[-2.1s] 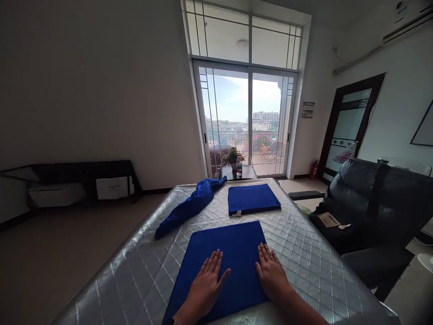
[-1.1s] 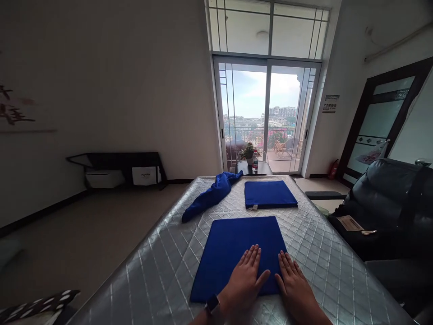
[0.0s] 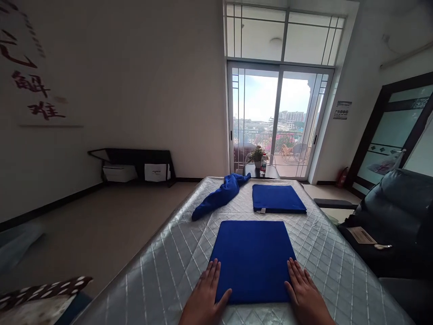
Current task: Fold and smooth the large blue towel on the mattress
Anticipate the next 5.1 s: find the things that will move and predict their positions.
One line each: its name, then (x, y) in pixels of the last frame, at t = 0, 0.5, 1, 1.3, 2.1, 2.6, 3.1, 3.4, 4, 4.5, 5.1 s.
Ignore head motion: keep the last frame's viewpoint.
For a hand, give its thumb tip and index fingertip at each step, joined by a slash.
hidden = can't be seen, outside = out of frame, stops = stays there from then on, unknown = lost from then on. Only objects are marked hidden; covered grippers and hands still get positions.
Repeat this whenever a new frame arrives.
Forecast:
left hand: (229, 290)/(220, 264) (228, 292)/(221, 264) (275, 260)/(269, 243) (271, 251)/(266, 237) (232, 246)/(224, 234) (237, 245)/(226, 233) (279, 233)/(274, 225) (238, 228)/(233, 221) (236, 227)/(227, 220) (282, 238)/(275, 228) (235, 238)/(227, 228)
right hand: (284, 282)/(286, 264) (278, 256)/(280, 243) (278, 251)/(280, 239) (279, 250)/(280, 238) (276, 234)/(277, 225) (275, 231)/(277, 222) (277, 232)/(277, 222) (276, 232)/(277, 222) (276, 237)/(278, 227) stops

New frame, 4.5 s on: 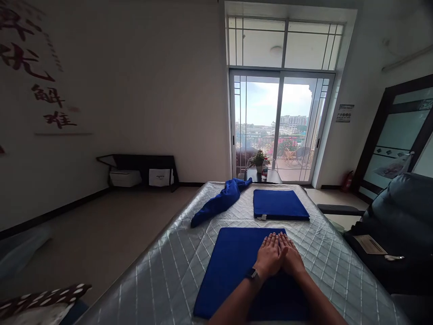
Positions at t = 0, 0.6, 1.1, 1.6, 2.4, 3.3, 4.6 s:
left hand: (282, 249)/(276, 237) (233, 247)/(226, 237) (233, 247)/(226, 236) (249, 249)/(242, 235) (234, 258)/(228, 243) (233, 254)/(222, 241) (229, 283)/(224, 260)
right hand: (279, 251)/(277, 238) (278, 247)/(279, 236) (279, 257)/(281, 244) (280, 256)/(281, 244) (279, 257)/(281, 244) (280, 275)/(283, 258) (281, 275)/(282, 259)

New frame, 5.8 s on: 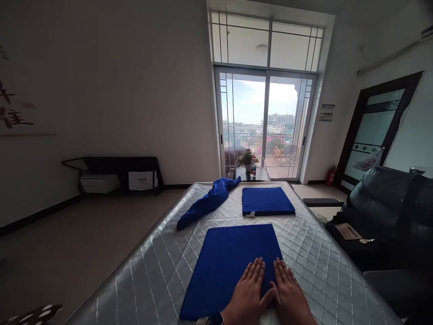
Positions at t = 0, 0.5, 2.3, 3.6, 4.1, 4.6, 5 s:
left hand: (270, 292)/(267, 264) (214, 295)/(205, 270) (218, 250)/(212, 237) (217, 251)/(210, 239) (243, 237)/(234, 229) (244, 235)/(239, 227) (219, 236)/(211, 229)
right hand: (271, 283)/(274, 264) (270, 282)/(274, 264) (266, 249)/(269, 237) (264, 234)/(266, 225) stops

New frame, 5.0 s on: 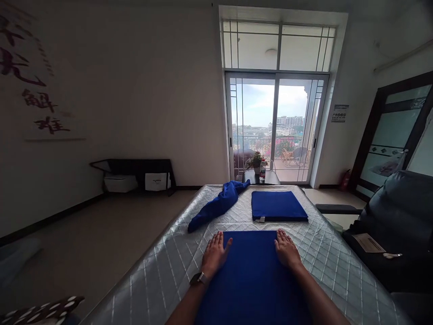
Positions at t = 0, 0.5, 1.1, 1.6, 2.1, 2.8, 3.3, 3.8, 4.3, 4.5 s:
left hand: (229, 241)/(220, 233) (273, 235)/(268, 229) (243, 238)/(238, 230) (238, 239)/(230, 231) stops

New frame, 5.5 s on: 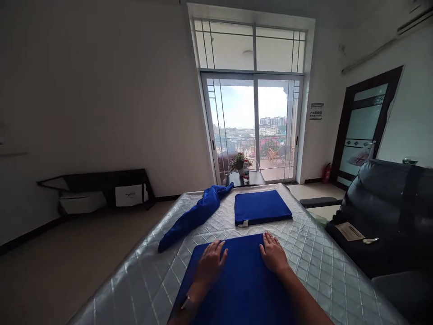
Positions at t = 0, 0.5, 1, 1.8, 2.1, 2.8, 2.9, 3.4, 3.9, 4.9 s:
left hand: (227, 249)/(225, 241) (266, 245)/(263, 235) (209, 253)/(206, 242) (208, 251)/(201, 241) (209, 250)/(200, 241) (209, 254)/(202, 243) (210, 256)/(206, 244) (255, 248)/(249, 237) (245, 254)/(248, 241) (212, 253)/(204, 243)

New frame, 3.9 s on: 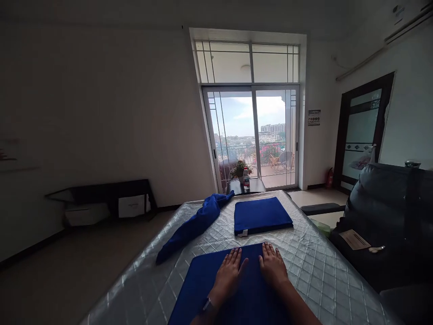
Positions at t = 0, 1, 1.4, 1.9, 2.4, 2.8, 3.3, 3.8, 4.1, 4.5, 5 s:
left hand: (243, 266)/(247, 252) (209, 266)/(201, 256) (210, 267)/(200, 256) (209, 267)/(201, 256) (213, 265)/(205, 250) (272, 276)/(264, 258) (201, 284)/(196, 268) (201, 283)/(194, 267) (201, 283)/(194, 268) (210, 284)/(205, 264) (257, 294)/(254, 272)
right hand: (261, 257)/(263, 244) (259, 257)/(262, 244) (259, 258)/(262, 244) (259, 265)/(263, 251) (260, 266)/(264, 252) (263, 270)/(262, 254) (261, 266)/(264, 252) (260, 267)/(263, 253) (263, 285)/(265, 266) (265, 293)/(267, 273) (267, 295)/(268, 274)

